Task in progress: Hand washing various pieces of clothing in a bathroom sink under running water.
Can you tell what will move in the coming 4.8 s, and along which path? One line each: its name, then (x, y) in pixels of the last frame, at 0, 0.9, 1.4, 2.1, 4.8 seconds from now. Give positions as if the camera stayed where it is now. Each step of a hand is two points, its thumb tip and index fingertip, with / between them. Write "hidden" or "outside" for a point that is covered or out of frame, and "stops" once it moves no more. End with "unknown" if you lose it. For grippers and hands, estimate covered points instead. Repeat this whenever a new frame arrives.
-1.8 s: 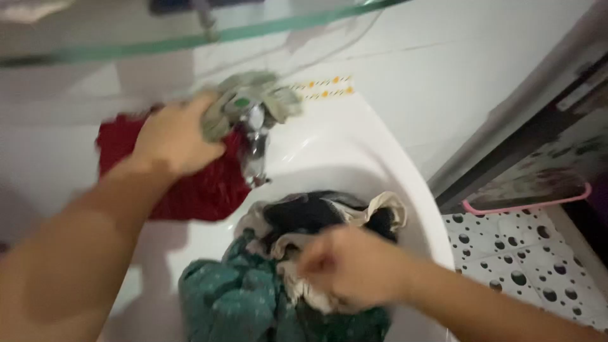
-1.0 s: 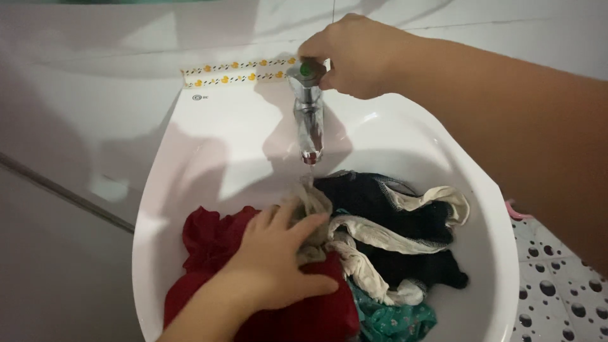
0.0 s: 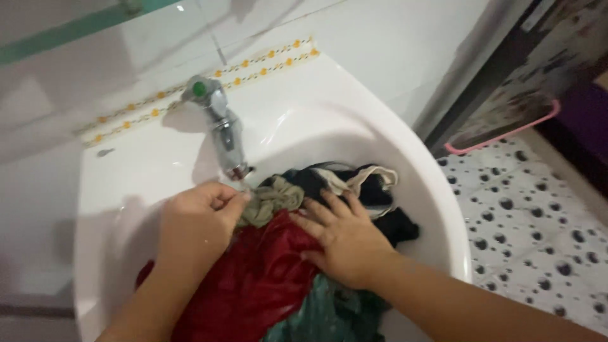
olive green cloth: (270, 201) (270, 201) (270, 201) (270, 201) (234, 226)
left hand: (244, 193)/(238, 190) (179, 328)/(164, 305) (202, 304)/(174, 254) (202, 297)/(177, 256) (147, 290)/(149, 283)
right hand: (304, 260)/(289, 213) (302, 273)/(286, 228) (296, 268)/(289, 220) (297, 262)/(291, 214) (255, 220)/(271, 196)

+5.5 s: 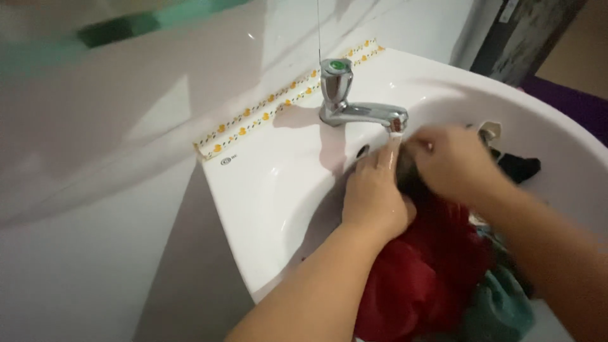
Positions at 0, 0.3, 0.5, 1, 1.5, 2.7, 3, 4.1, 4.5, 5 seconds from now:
red satin garment: (423, 271) (423, 271) (423, 271) (423, 271) (423, 271) (423, 271) (423, 271) (423, 271) (390, 258) (448, 167)
olive green cloth: (409, 171) (441, 119) (402, 147) (317, 101) (291, 105) (295, 112) stops
pale gray-green cloth: (369, 213) (369, 213) (369, 213) (369, 213) (369, 213) (457, 118) (431, 163) (247, 120) (248, 112) (248, 112)
left hand: (398, 187)/(393, 140) (398, 151)/(388, 134) (375, 127)/(398, 129) (330, 107)/(313, 77) (291, 128)/(291, 101) (382, 111)/(416, 128) (384, 102)/(442, 124) (302, 113)/(290, 74) (327, 139)/(301, 100) (405, 147)/(397, 136)
right hand: (409, 148)/(408, 143) (489, 66)/(466, 76) (439, 104)/(407, 116) (414, 173)/(396, 164) (392, 189)/(381, 176) (520, 76)/(472, 62) (436, 117)/(423, 105) (367, 234)/(340, 207) (371, 197)/(381, 201) (443, 109)/(424, 113)

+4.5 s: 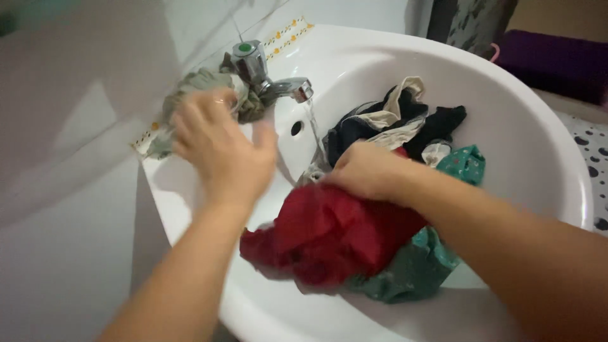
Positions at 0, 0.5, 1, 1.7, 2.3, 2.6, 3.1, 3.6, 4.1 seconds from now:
red satin garment: (328, 233) (367, 134) (326, 138) (323, 115) (334, 105) (318, 129) (313, 155) (270, 135) (262, 138)
left hand: (268, 125)/(235, 90) (346, 123)/(346, 113) (310, 126)/(328, 123) (301, 124)/(335, 119) (301, 132)/(334, 128) (320, 127)/(338, 123) (312, 157)/(328, 162) (297, 142)/(307, 139) (294, 142)/(311, 139)
right hand: (324, 177)/(340, 181) (380, 79)/(368, 86) (335, 116)/(339, 102) (309, 133)/(331, 112) (297, 145)/(311, 123) (315, 129)/(322, 107) (310, 127)/(322, 137) (308, 129)/(319, 127) (307, 130)/(311, 128)

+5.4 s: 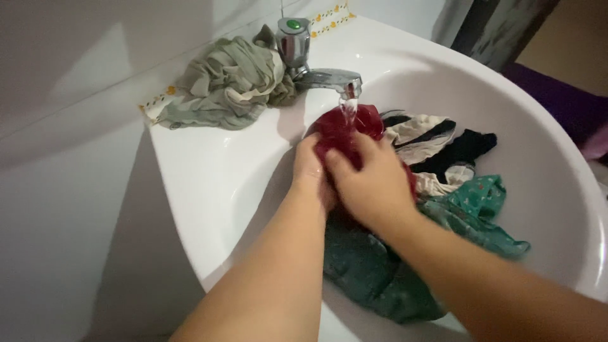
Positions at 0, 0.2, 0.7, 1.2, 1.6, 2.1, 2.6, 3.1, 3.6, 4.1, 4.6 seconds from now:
red satin garment: (350, 138) (339, 121) (362, 127) (354, 163) (362, 175) (363, 197) (349, 211) (350, 210) (352, 211) (355, 215) (420, 127)
left hand: (319, 131)/(341, 131) (313, 130)/(342, 122) (317, 123)/(345, 121) (342, 137)/(357, 148) (349, 139)/(326, 124) (347, 139)/(323, 141) (342, 169)/(333, 165) (342, 167)/(334, 162) (343, 168)/(334, 163) (340, 157)/(328, 158) (387, 118)/(364, 92)
right hand: (338, 149)/(353, 134) (330, 146)/(327, 125) (327, 153)/(336, 131) (353, 153)/(363, 137) (368, 148)/(376, 140) (366, 156)/(369, 167) (351, 187)/(353, 194) (352, 188)/(354, 194) (361, 191)/(358, 199) (354, 181)/(346, 196) (461, 90)/(453, 87)

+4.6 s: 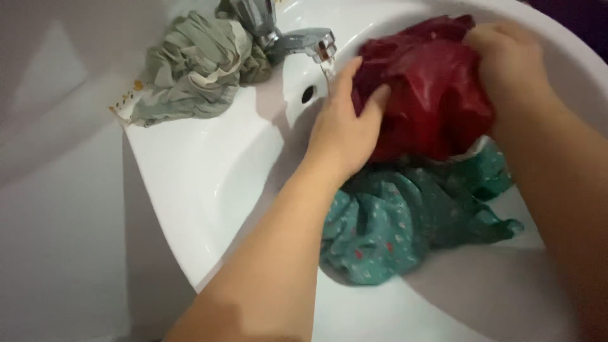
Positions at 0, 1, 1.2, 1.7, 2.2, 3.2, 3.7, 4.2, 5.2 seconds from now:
red satin garment: (423, 93) (385, 123) (371, 117) (391, 111) (389, 110) (371, 129) (418, 98) (388, 124) (365, 121)
left hand: (380, 88)/(354, 62) (316, 106)/(351, 93) (306, 97)/(336, 81) (315, 83)/(347, 74) (328, 80)/(356, 78) (320, 83)/(336, 81) (355, 72)/(366, 79) (356, 85)/(372, 84) (344, 87)/(373, 85)
right hand: (468, 44)/(459, 41) (321, 107)/(347, 80) (295, 133)/(302, 98) (323, 129)/(328, 82) (319, 123)/(343, 82) (378, 118)/(359, 103) (463, 60)/(443, 61) (404, 103)/(391, 105) (368, 87)/(373, 71)

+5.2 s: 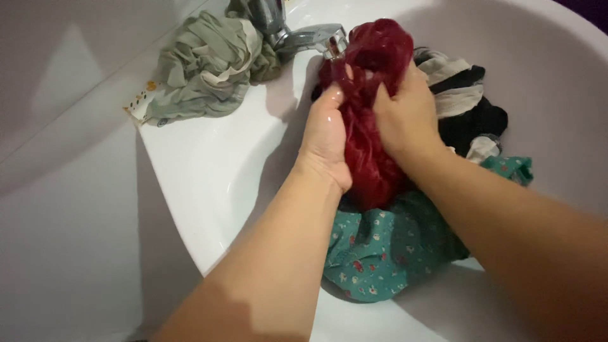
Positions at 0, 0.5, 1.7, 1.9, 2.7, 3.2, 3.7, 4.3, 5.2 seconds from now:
red satin garment: (366, 114) (355, 122) (344, 147) (373, 123) (397, 94) (352, 120) (372, 111) (365, 116) (350, 114)
left hand: (344, 75)/(375, 74) (344, 82)/(372, 85) (330, 84)/(357, 88) (330, 82)/(352, 83) (366, 90)/(362, 71) (312, 98)/(337, 87) (352, 78)/(384, 76) (329, 80)/(362, 79) (320, 70)/(353, 68)
right hand: (370, 77)/(375, 58) (345, 80)/(354, 64) (327, 104)/(331, 74) (403, 48)/(408, 37) (459, 12)/(437, 12) (364, 62)/(339, 69) (368, 70)/(372, 63) (377, 60)/(385, 50) (335, 97)/(346, 78)

